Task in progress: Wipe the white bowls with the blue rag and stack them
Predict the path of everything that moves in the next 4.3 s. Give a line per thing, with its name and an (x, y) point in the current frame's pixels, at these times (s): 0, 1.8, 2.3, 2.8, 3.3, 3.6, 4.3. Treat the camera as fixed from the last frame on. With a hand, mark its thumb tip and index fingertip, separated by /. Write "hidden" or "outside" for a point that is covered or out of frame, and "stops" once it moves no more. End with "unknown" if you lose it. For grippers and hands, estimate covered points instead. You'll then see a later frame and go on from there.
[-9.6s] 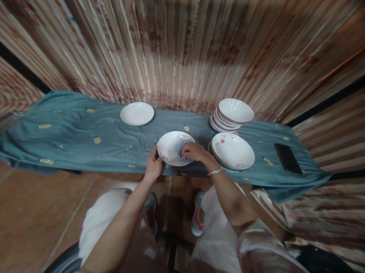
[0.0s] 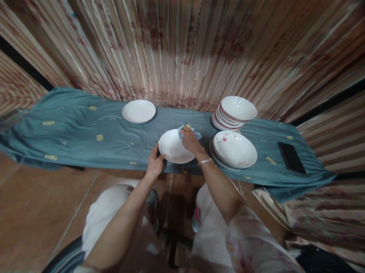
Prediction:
white floral shallow bowl: (177, 146) (178, 145) (178, 146) (177, 146) (197, 135) (226, 137) (233, 145)
blue rag: (185, 133) (179, 158) (189, 143) (194, 145) (221, 134) (250, 137) (252, 147)
right hand: (185, 136)/(178, 136) (182, 159)/(179, 166) (194, 149)/(188, 148) (197, 147)/(195, 144) (224, 139)/(220, 131) (255, 142)/(251, 134) (258, 149)/(255, 144)

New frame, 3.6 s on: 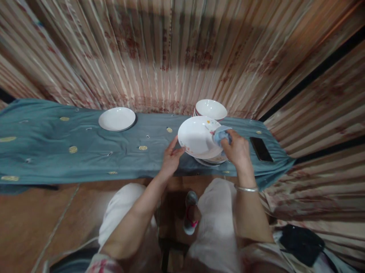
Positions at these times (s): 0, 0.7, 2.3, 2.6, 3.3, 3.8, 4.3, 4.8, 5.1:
white floral shallow bowl: (201, 137) (211, 144) stops
small white dark-rimmed bowl: (117, 119) (117, 119) (117, 119) (117, 119) (125, 125) (141, 137) (141, 136) (144, 134) (148, 135)
blue rag: (221, 136) (227, 145) (155, 151) (146, 156) (150, 148) (152, 144) (150, 141) (146, 146) (143, 144)
left hand: (185, 147)/(181, 135) (198, 150)/(194, 140) (135, 141)/(136, 139) unknown
right hand: (225, 139)/(222, 133) (231, 145)/(229, 141) (160, 154)/(154, 151) (152, 157)/(146, 157) (155, 150)/(149, 148) (154, 147)/(151, 142) (152, 144)/(150, 137) (150, 146)/(142, 143) (147, 149)/(135, 143)

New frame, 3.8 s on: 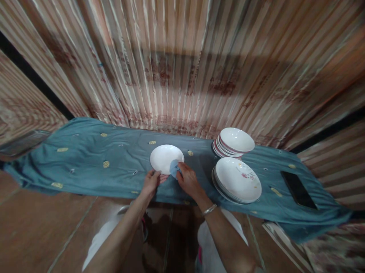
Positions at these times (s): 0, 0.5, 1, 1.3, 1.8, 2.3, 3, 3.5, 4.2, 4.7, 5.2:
small white dark-rimmed bowl: (167, 159) (167, 159) (170, 158) (173, 159) (176, 160) (175, 161) (177, 159) (178, 159) (180, 160) (180, 161) hidden
blue rag: (175, 168) (174, 164) (170, 169) (168, 167) (172, 154) (185, 162) (171, 164) (168, 161) (185, 161) (181, 170) (170, 161)
left hand: (162, 172)/(158, 169) (163, 171)/(158, 169) (165, 166)/(163, 162) (166, 164)/(165, 162) (169, 167)/(168, 161) (169, 165)/(166, 161) (166, 161)/(161, 157) (167, 162)/(162, 157) stops
right hand: (178, 171)/(174, 165) (176, 168)/(174, 160) (173, 170)/(166, 166) (171, 172)/(160, 165) (172, 158)/(168, 150) (185, 169)/(180, 164) (173, 175)/(166, 169) (169, 166)/(164, 157) (184, 165)/(182, 158) (181, 176)/(177, 172) (171, 171)/(165, 162)

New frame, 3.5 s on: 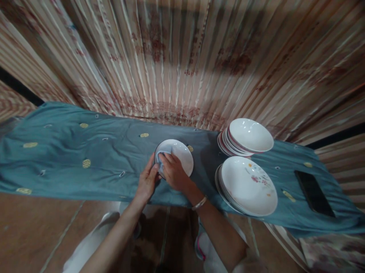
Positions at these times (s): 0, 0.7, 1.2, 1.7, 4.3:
small white dark-rimmed bowl: (174, 159) (175, 162) (176, 162) hidden (180, 165)
blue rag: (161, 161) (183, 159) (177, 172) (163, 162) (163, 165)
right hand: (163, 167)/(157, 155) (181, 165)/(179, 155) (177, 179)/(172, 174) (165, 175)/(158, 162) (165, 175)/(159, 161)

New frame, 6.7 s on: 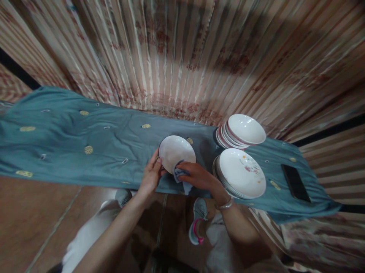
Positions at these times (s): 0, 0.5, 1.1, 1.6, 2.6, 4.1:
blue rag: (181, 175) (170, 169) (166, 151) (179, 142) (187, 170) (184, 165)
left hand: (165, 158)/(158, 149) (160, 156)/(162, 149) (172, 163)/(164, 149) stops
right hand: (179, 177)/(174, 172) (165, 168)/(164, 164) (165, 150)/(163, 145) (177, 149)/(173, 142) (188, 169)/(182, 169) (184, 162)/(184, 163)

